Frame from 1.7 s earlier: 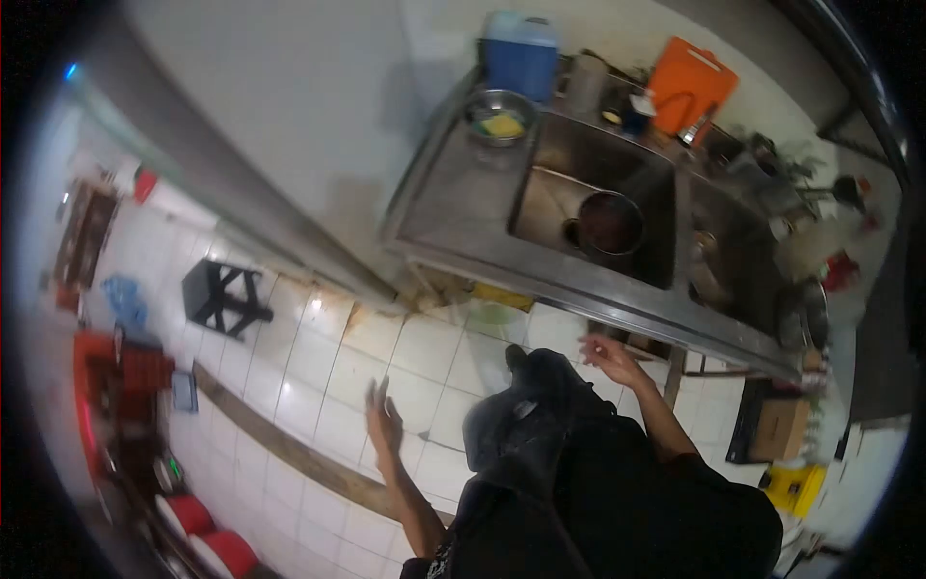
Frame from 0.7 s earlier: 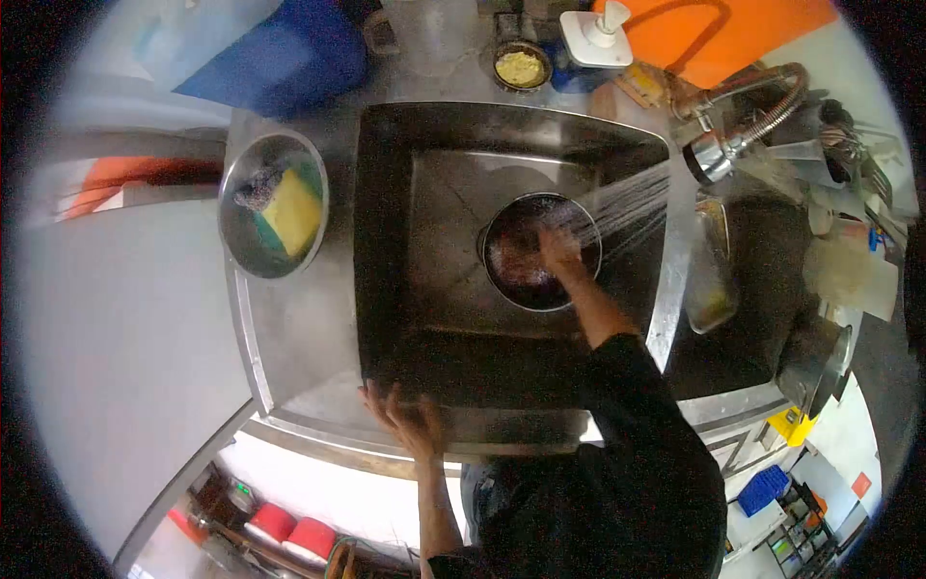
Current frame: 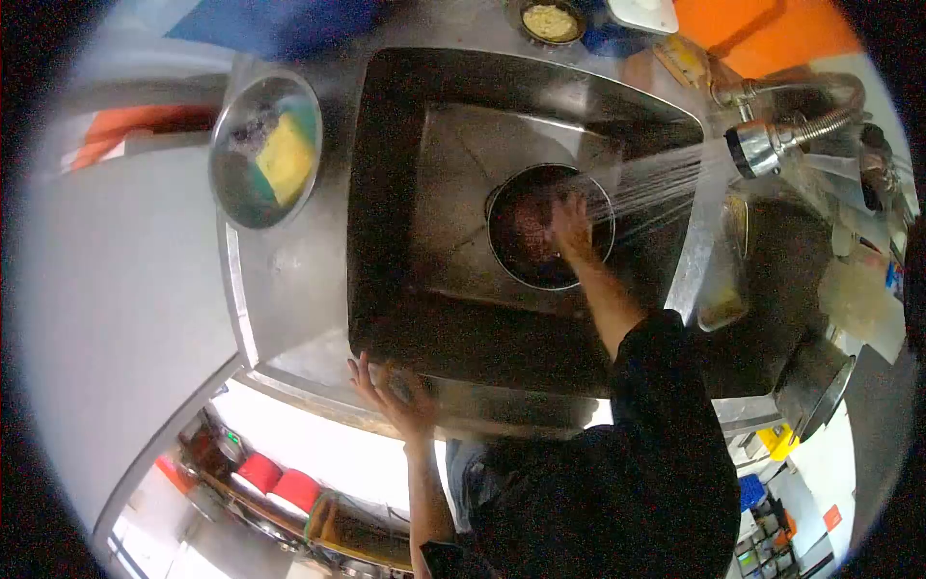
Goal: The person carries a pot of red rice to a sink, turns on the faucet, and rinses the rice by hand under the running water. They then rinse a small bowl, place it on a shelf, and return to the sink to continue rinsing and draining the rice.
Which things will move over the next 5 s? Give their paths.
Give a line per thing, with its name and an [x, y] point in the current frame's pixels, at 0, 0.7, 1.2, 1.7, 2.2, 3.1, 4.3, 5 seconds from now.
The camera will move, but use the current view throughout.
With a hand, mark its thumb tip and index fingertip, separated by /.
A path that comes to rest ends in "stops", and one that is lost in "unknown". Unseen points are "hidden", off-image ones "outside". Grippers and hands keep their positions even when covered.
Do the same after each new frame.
right hand: [544, 231]/[555, 197] [538, 245]/[538, 214] [529, 249]/[538, 219] [532, 238]/[530, 212] [518, 214]/[530, 188] [508, 216]/[515, 196] [544, 216]/[557, 194] [556, 216]/[564, 184]

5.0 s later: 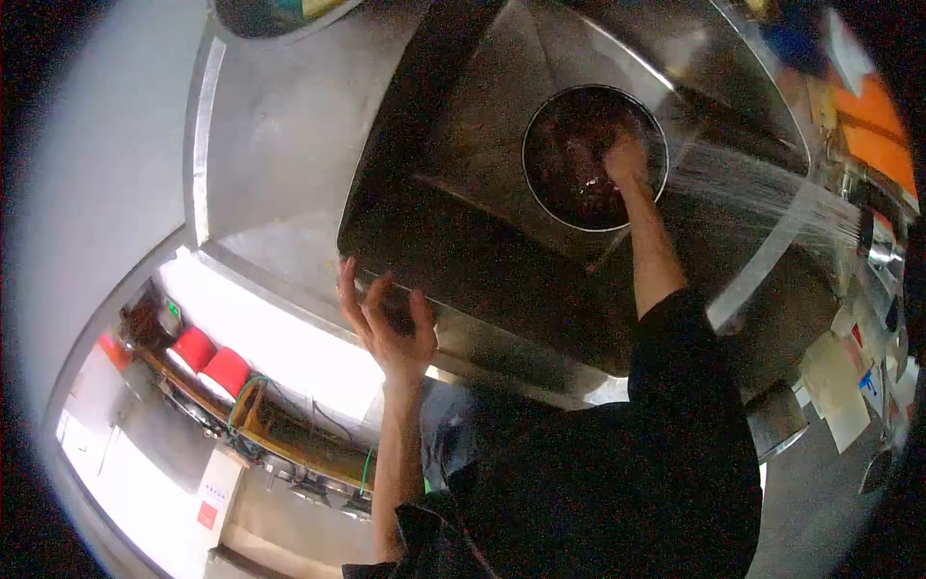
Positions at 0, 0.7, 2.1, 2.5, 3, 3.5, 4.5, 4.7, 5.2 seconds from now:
right hand: [601, 157]/[621, 129] [568, 118]/[591, 104] [560, 156]/[573, 128] [576, 150]/[589, 122] [573, 128]/[583, 106] [571, 139]/[583, 106] [579, 149]/[599, 127] [587, 123]/[608, 109] [577, 128]/[584, 111]

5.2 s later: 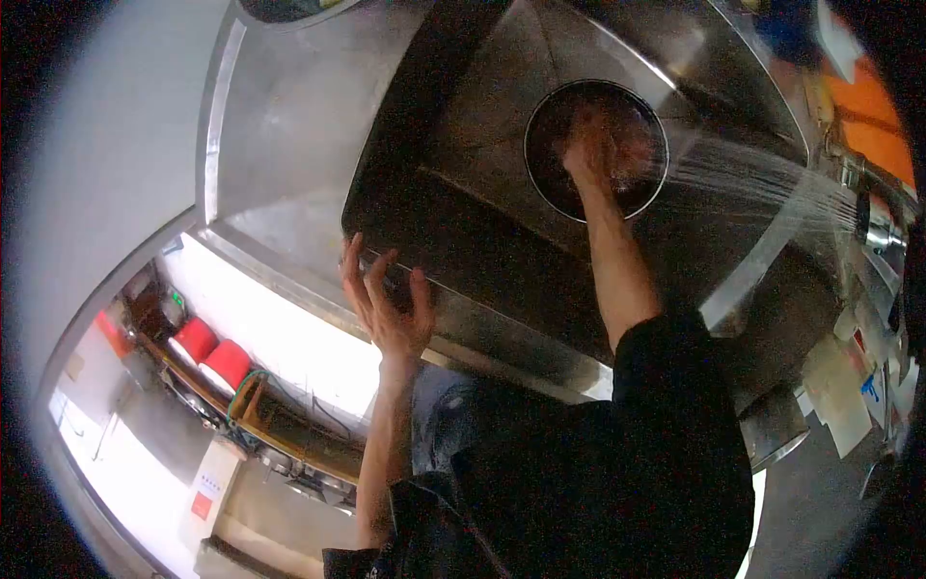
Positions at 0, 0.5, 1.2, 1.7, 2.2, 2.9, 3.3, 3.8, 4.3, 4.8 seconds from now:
metal pot of red rice: [596, 151] [596, 151] [596, 153] [580, 157] [529, 177] [534, 206] [539, 214] [542, 220] [549, 221] [559, 212]
left hand: [412, 268]/[390, 253] [412, 274]/[392, 254] [529, 154]/[504, 115] [532, 118]/[522, 94] [462, 116]/[451, 110] [475, 135]/[466, 121] [480, 128]/[474, 119] [477, 132]/[476, 127] [492, 134]/[496, 123] [498, 122]/[499, 122]
right hand: [581, 125]/[589, 109] [590, 147]/[609, 123] [634, 200]/[644, 190] [627, 204]/[639, 186] [585, 239]/[601, 218] [585, 288]/[593, 281] [590, 294]/[599, 284] [589, 303]/[606, 277] [602, 302]/[609, 302] [620, 276]/[632, 279]

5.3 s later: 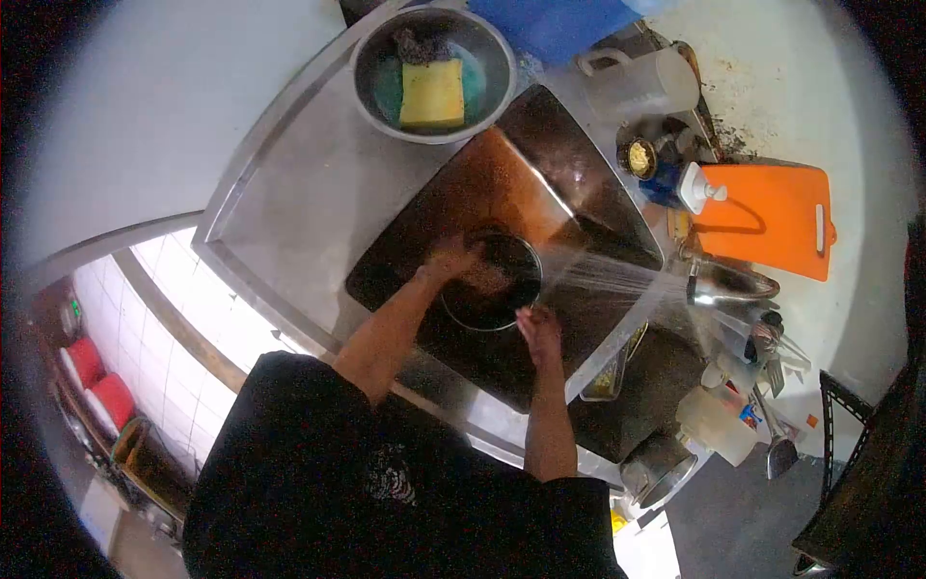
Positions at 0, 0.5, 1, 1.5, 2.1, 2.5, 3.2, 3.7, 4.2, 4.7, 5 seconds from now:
left hand: [478, 244]/[463, 228] [500, 230]/[491, 236] [414, 286]/[414, 265] [411, 299]/[430, 276] [431, 309]/[421, 277] [424, 294]/[417, 261] [425, 299]/[411, 267] [421, 288]/[408, 257] [431, 314]/[417, 279] [429, 311]/[417, 276] [421, 287]/[408, 253]
right hand: [542, 309]/[535, 304] [611, 318]/[588, 315] [508, 373]/[521, 357] [505, 387]/[510, 383] [505, 383]/[508, 380] [505, 385]/[503, 387] [507, 389]/[505, 388] [506, 389]/[504, 391] [507, 388]/[505, 389] [506, 381]/[504, 383] [503, 369]/[498, 371]

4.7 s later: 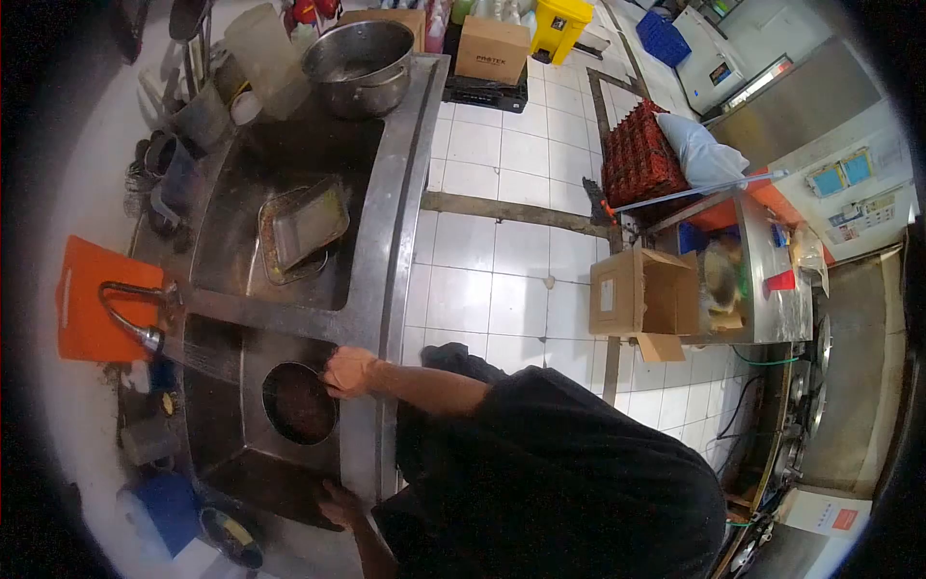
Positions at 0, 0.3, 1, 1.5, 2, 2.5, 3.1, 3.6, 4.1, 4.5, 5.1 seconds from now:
right hand: [330, 391]/[341, 379] [331, 388]/[342, 381] [331, 391]/[343, 380] [333, 390]/[341, 379] [331, 390]/[340, 380] [334, 392]/[343, 380] [318, 394]/[315, 383] [319, 405]/[297, 397] [311, 395]/[295, 394] [313, 399]/[290, 398] [308, 384]/[290, 379]

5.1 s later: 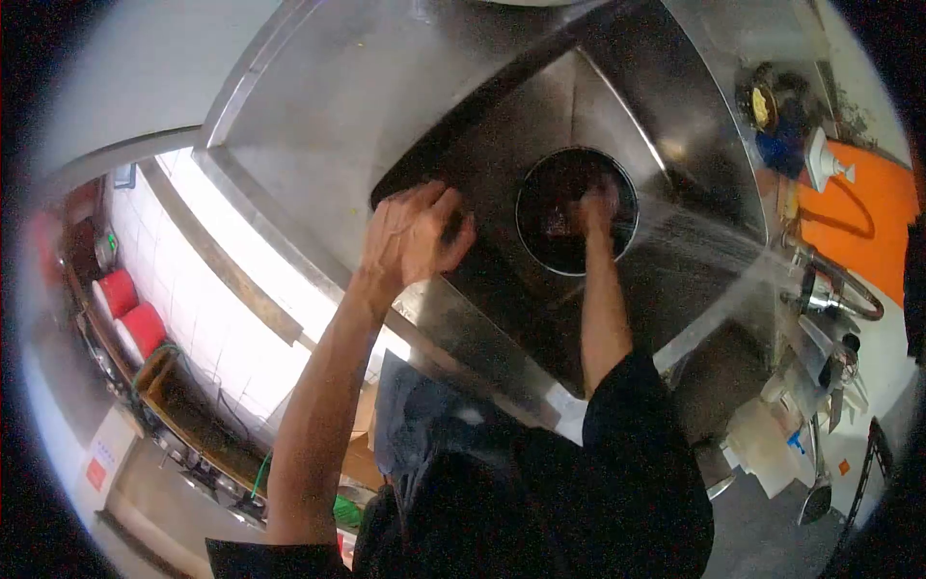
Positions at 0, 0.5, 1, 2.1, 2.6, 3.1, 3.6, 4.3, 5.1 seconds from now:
right hand: [568, 195]/[590, 174] [563, 215]/[586, 192] [576, 186]/[595, 166] [552, 191]/[564, 170] [554, 220]/[553, 201] [573, 228]/[585, 207] [574, 215]/[603, 184] [566, 199]/[577, 170] [593, 213]/[604, 194]

